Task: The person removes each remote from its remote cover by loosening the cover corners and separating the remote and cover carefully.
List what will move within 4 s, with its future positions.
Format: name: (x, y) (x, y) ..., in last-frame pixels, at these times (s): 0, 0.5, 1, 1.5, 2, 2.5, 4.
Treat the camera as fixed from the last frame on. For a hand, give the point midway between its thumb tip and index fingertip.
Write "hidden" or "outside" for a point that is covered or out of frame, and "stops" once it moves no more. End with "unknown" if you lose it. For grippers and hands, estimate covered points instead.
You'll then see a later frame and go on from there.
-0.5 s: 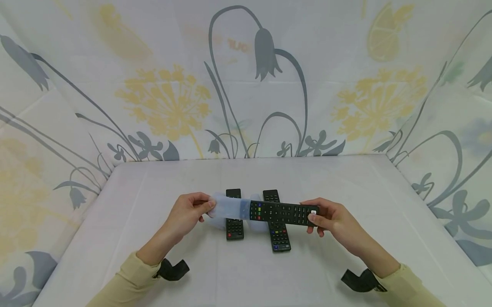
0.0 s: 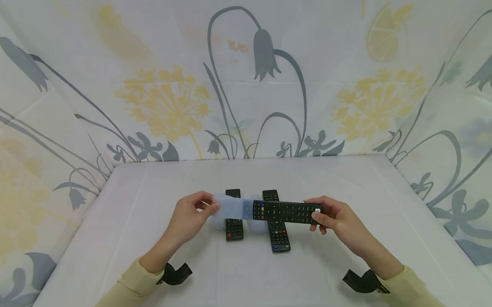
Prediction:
black remote with white label: (284, 212) (285, 212) (284, 212) (285, 212) (284, 212) (285, 212) (328, 199)
left hand: (221, 203) (236, 205) (233, 205) (233, 205) (230, 206) (230, 206) (238, 194)
right hand: (309, 209) (309, 208) (309, 208) (310, 209) (309, 209) (310, 209) (352, 193)

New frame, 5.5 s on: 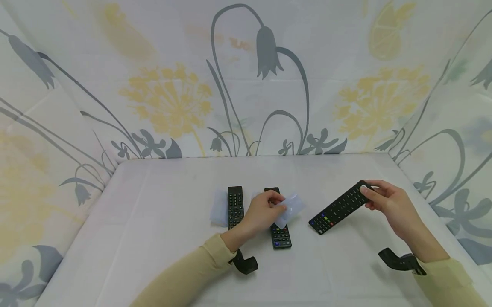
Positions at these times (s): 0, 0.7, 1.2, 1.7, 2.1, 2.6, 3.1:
black remote with white label: (341, 207) (331, 211) (325, 213) (320, 212) (323, 212) (323, 213) (316, 213)
translucent pale blue remote cover: (289, 210) (294, 210) (294, 209) (297, 207) (300, 209) (298, 209) (294, 208)
left hand: (287, 204) (294, 203) (295, 203) (296, 202) (298, 205) (302, 206) (298, 208)
right hand: (361, 187) (345, 183) (336, 183) (329, 183) (327, 183) (324, 185) (319, 187)

